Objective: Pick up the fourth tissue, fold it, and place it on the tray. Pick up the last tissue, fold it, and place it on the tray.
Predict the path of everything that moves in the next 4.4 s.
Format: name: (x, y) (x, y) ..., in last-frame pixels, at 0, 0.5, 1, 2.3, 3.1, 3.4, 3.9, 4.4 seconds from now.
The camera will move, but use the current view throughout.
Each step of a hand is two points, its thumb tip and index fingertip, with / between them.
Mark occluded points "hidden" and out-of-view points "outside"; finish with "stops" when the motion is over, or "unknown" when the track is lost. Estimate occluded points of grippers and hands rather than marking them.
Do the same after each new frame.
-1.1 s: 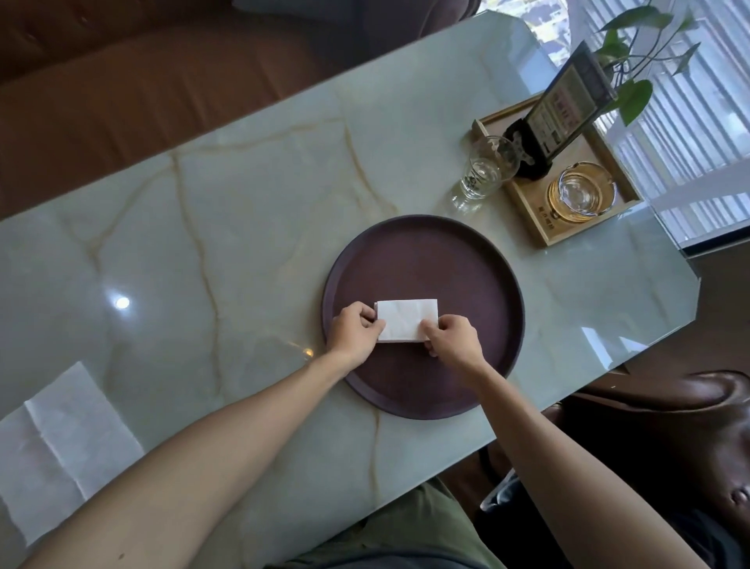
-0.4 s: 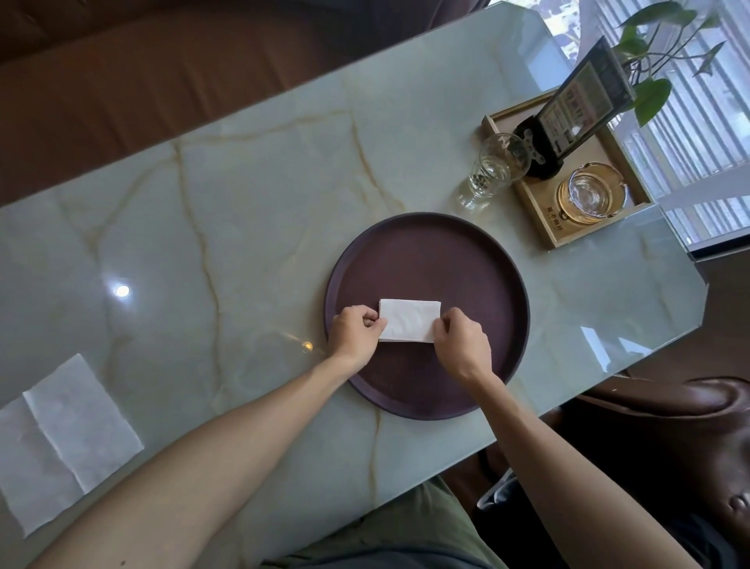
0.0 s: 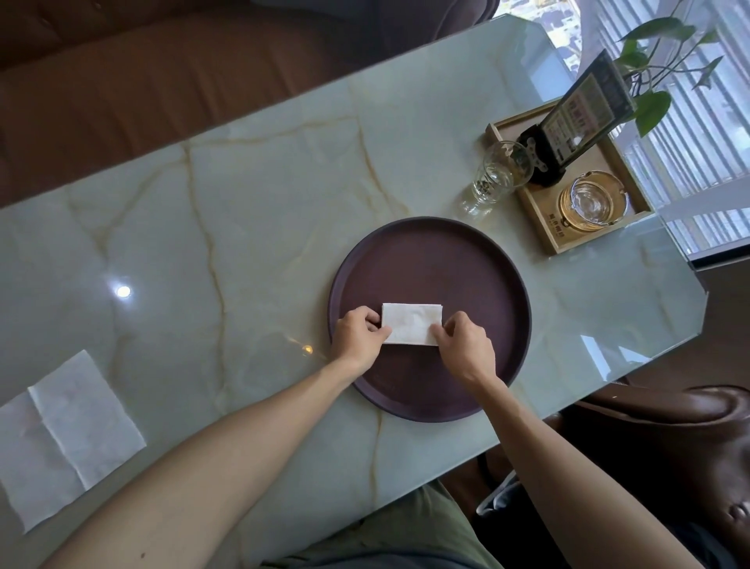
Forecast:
white paper tissue: (59, 439) (59, 439) (59, 439) (43, 425) (30, 475) (38, 456) (42, 433) (46, 418)
left hand: (387, 327)/(379, 323) (368, 327)/(361, 322) (174, 362)/(167, 358) (10, 443)/(15, 479) outside outside outside outside
right hand: (440, 323)/(448, 336) (455, 324)/(460, 333) (263, 321)/(282, 297) (57, 458)/(97, 432) (38, 442)/(46, 430) (17, 443)/(48, 436) (20, 419)/(44, 433) (76, 344)/(84, 341)

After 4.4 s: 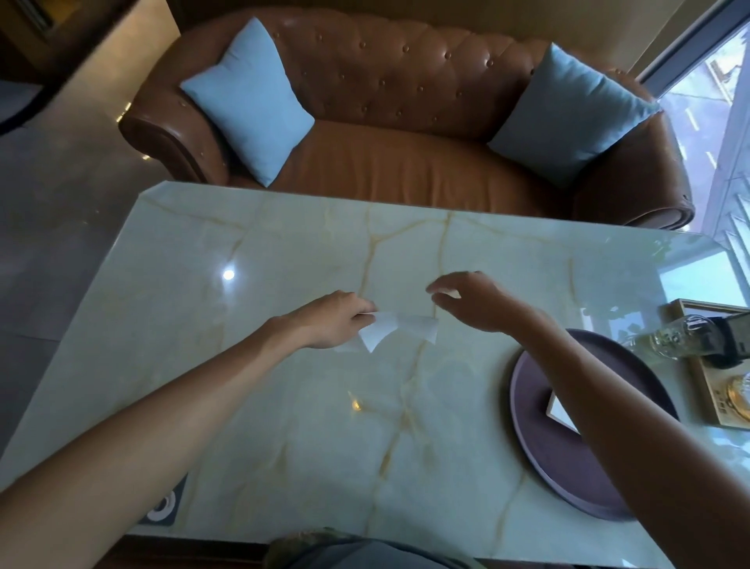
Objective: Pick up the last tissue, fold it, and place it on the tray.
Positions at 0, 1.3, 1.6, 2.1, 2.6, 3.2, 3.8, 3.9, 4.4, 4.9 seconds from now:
white paper tissue: (387, 328) (399, 299) (401, 313) (434, 334) (483, 351) (531, 372) (587, 414) (586, 409) (580, 414) (575, 414)
left hand: (369, 313)/(354, 329) (379, 274)/(378, 297) (383, 297)/(382, 302) (418, 338)/(424, 326) (465, 347)/(472, 352) (520, 359)/(522, 366) (572, 393)/(575, 390) (563, 392)/(567, 385) (568, 404)/(564, 383) (559, 401)/(554, 380)
right hand: (437, 296)/(427, 297) (436, 295)/(430, 297) (423, 317)/(422, 311) (455, 327)/(449, 317) (491, 361)/(494, 352) (561, 386)/(563, 399) (606, 421)/(599, 421) (609, 418)/(606, 431) (607, 425)/(607, 429) (603, 423)/(607, 427)

